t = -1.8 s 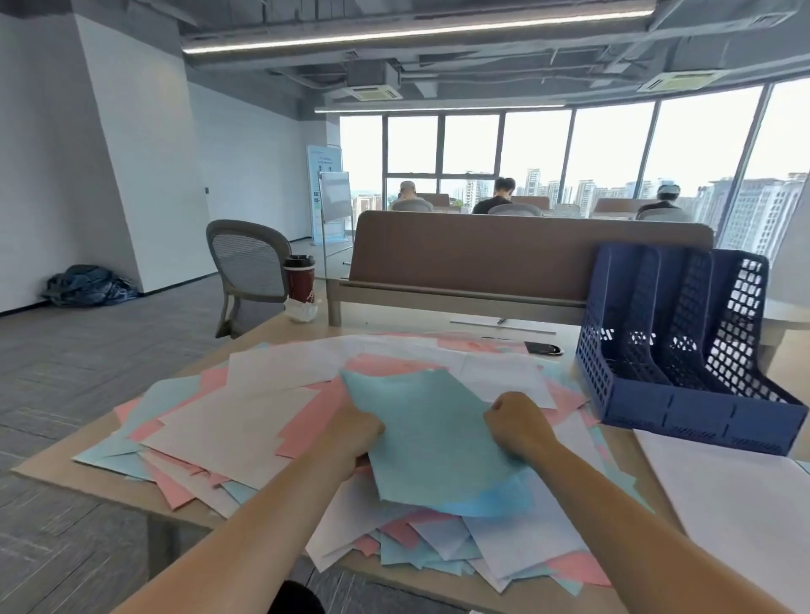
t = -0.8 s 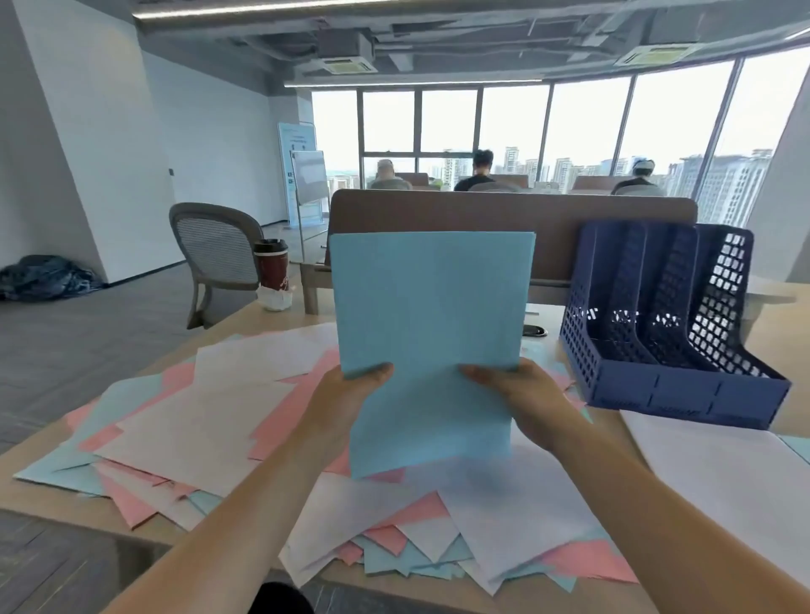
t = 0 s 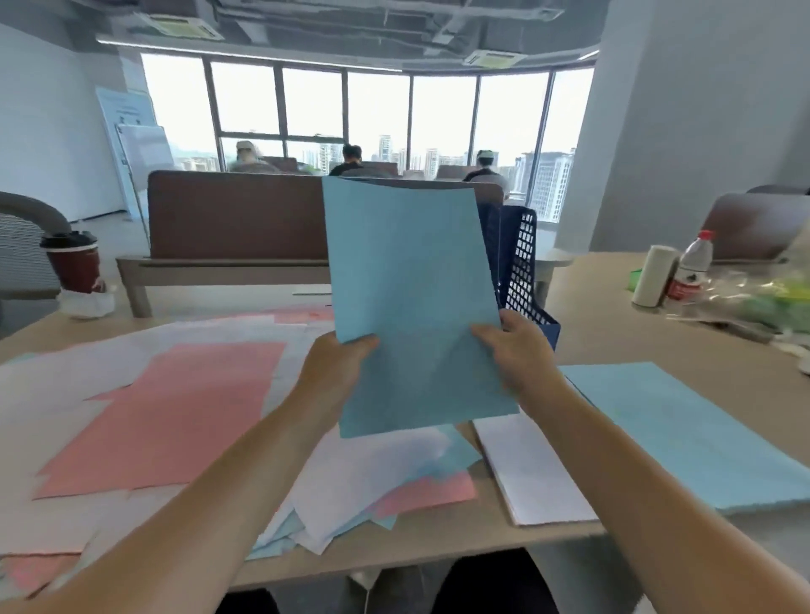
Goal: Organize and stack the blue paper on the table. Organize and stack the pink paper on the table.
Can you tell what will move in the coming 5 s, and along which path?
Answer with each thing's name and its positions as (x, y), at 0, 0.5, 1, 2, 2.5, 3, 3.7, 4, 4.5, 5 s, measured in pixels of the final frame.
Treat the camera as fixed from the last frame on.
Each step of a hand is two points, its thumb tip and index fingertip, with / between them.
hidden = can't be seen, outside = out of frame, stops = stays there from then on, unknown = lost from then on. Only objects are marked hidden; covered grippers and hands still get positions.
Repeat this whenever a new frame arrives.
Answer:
bunch of blue paper sheets: (415, 308) (683, 362) (722, 421) (688, 427) (685, 429) (727, 434) hidden hidden hidden hidden
pink paper sheet: (171, 415) (171, 415) (171, 415) (171, 415) (171, 415) (171, 415) (171, 415) (171, 415) (133, 413) (103, 429)
left hand: (386, 336)/(386, 338) (612, 368)/(626, 361) (645, 396)/(651, 387) (635, 389)/(602, 371) (640, 391)/(608, 371) (591, 372)/(584, 368) (210, 379)/(222, 375) (106, 415)/(105, 422) (93, 421)/(97, 421) (74, 433)/(82, 433)
right hand: (474, 328)/(473, 331) (754, 374)/(734, 369) (766, 405)/(750, 406) (747, 409)/(732, 403) (723, 416)/(728, 414) (622, 380)/(623, 371) (271, 376)/(280, 363) (213, 393)/(232, 377) (209, 396)/(231, 392) (204, 402)/(224, 393)

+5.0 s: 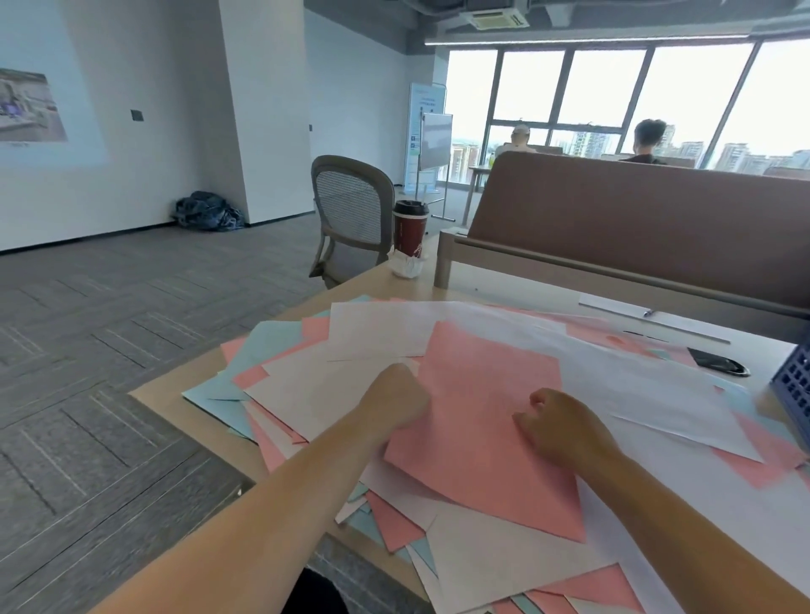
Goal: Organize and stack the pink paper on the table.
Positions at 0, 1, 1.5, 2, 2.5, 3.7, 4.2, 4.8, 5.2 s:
pink paper sheet: (485, 428) (309, 363) (353, 369) (371, 362) (365, 364) (350, 374) (358, 366) (367, 344) (371, 354)
bunch of white paper sheets: (386, 328) (386, 328) (386, 328) (386, 328) (386, 328) (491, 364) (504, 360) stops
left hand: (417, 395)/(424, 398) (235, 353)/(249, 347) (282, 364)/(290, 369) (297, 363)/(308, 361) (297, 367)/(306, 370) (279, 376)/(280, 369) (313, 382)/(324, 384) (280, 384)/(281, 392) (282, 382)/(291, 387)
right hand: (518, 410)/(530, 405) (342, 356)/(375, 356) (404, 362)/(424, 375) (431, 385)/(448, 397) (430, 422)/(448, 404) (443, 444)/(467, 380) (373, 450)/(386, 383) (423, 390)/(415, 394) (401, 396)/(404, 391)

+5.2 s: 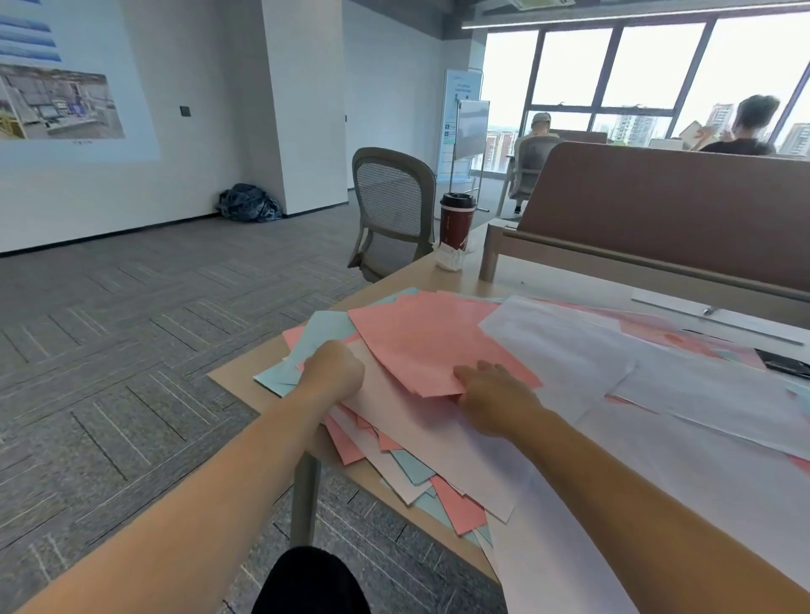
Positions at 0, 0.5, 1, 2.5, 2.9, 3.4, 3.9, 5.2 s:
pink paper sheet: (424, 346) (421, 344) (425, 327) (438, 365) stops
bunch of white paper sheets: (563, 351) (563, 351) (563, 351) (563, 351) (563, 351) (567, 368) (566, 373) (563, 385)
left hand: (343, 370)/(351, 375) (337, 360)/(342, 361) (341, 359)/(338, 366) (425, 388)/(420, 363) (501, 400)/(506, 388) (520, 414)/(525, 387) (528, 418)/(534, 408) (548, 429)/(541, 426)
right hand: (457, 388)/(458, 382) (455, 388)/(449, 381) (458, 369)/(437, 359) (489, 411)/(494, 383) (557, 441)/(588, 416) (595, 403)/(617, 408) (609, 386)/(636, 394) (632, 392)/(642, 400)

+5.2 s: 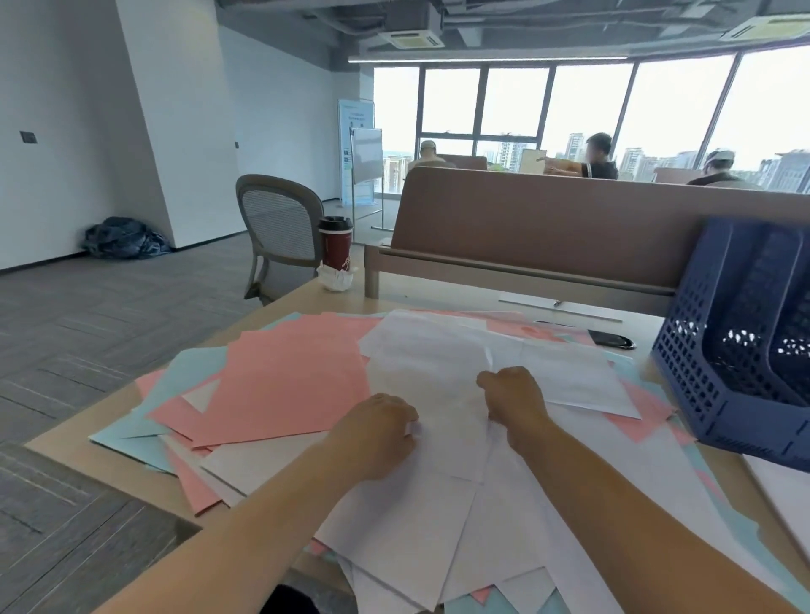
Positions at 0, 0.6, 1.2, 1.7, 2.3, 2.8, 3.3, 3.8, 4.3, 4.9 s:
bunch of white paper sheets: (430, 386) (438, 384) (432, 382) (521, 396) (606, 446) (559, 476) (548, 477) (601, 509) (598, 537) (592, 525)
left hand: (412, 430)/(410, 429) (428, 421)/(431, 416) (428, 421)/(431, 413) (463, 432)/(455, 411) (519, 454)/(495, 432) (503, 427)/(486, 391) (493, 445)/(477, 418) (487, 441)/(469, 439) (500, 452)/(491, 458) (503, 466)/(518, 447)
right hand: (478, 383)/(487, 388) (468, 390)/(478, 400) (454, 397)/(467, 403) (561, 411)/(557, 404) (681, 451)/(672, 439) (600, 450)/(605, 456) (571, 438)/(589, 441) (687, 467)/(682, 458) (638, 501)/(672, 530) (641, 492)/(666, 498)

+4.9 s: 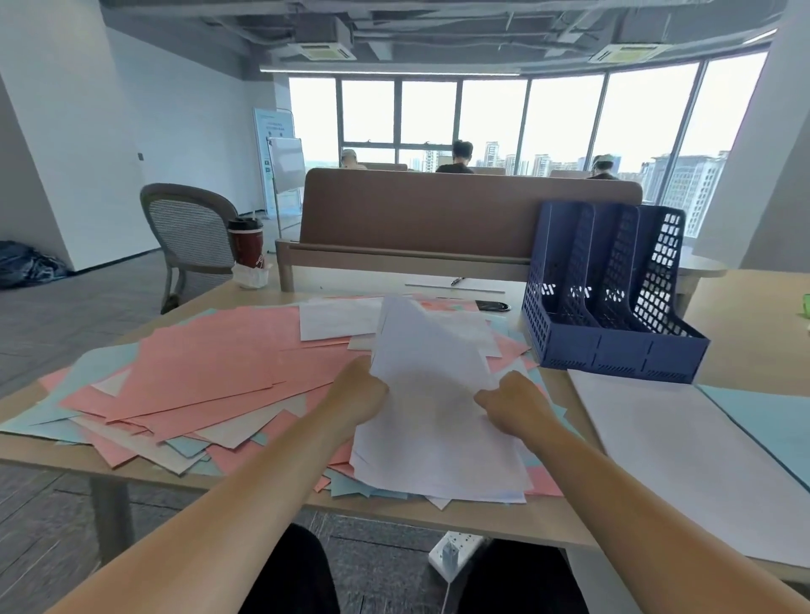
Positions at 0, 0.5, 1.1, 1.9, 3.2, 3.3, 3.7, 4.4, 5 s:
bunch of white paper sheets: (434, 411) (400, 349) (360, 329) (383, 334) (403, 339) (403, 336) (406, 329) (433, 345) (430, 353)
left hand: (379, 390)/(392, 376) (349, 342)/(357, 324) (314, 320)/(312, 317) (325, 326)/(337, 319) (357, 334)/(369, 329) (356, 327)/(365, 327) (348, 307)/(362, 309) (395, 332)/(407, 324) (390, 335)/(389, 335)
right hand: (481, 395)/(499, 397) (441, 347)/(445, 353) (402, 315)/(398, 318) (433, 316)/(428, 318) (451, 328)/(448, 330) (454, 326)/(450, 326) (461, 324)/(451, 324) (460, 322)/(462, 327) (477, 324)/(477, 332)

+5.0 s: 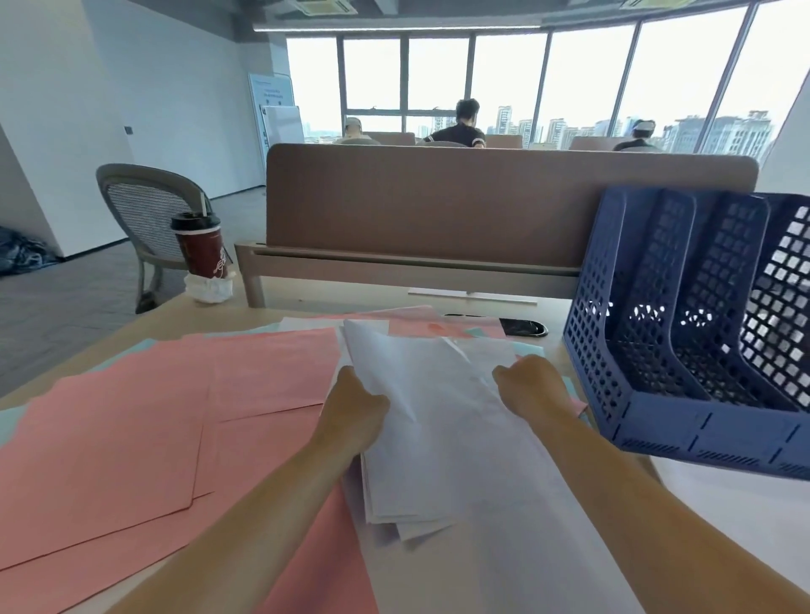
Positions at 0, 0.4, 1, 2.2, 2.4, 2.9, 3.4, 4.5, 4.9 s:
bunch of white paper sheets: (440, 424) (447, 426) (435, 434) (468, 557) (472, 553) (430, 498) (498, 536) (467, 540) (451, 405)
left hand: (379, 404)/(380, 395) (382, 405)/(386, 389) (374, 403)/(373, 385) (353, 536)/(341, 502) (327, 529)/(316, 499) (313, 504)/(326, 478) (398, 537)/(394, 498) (378, 520)/(396, 463) (356, 410)/(363, 377)
right hand: (509, 375)/(508, 385) (521, 382)/(527, 388) (500, 360)/(506, 362) (613, 551)/(625, 570) (624, 529)/(629, 526) (562, 468)/(586, 441) (617, 510)/(610, 499) (527, 478)/(555, 489) (536, 379)/(532, 364)

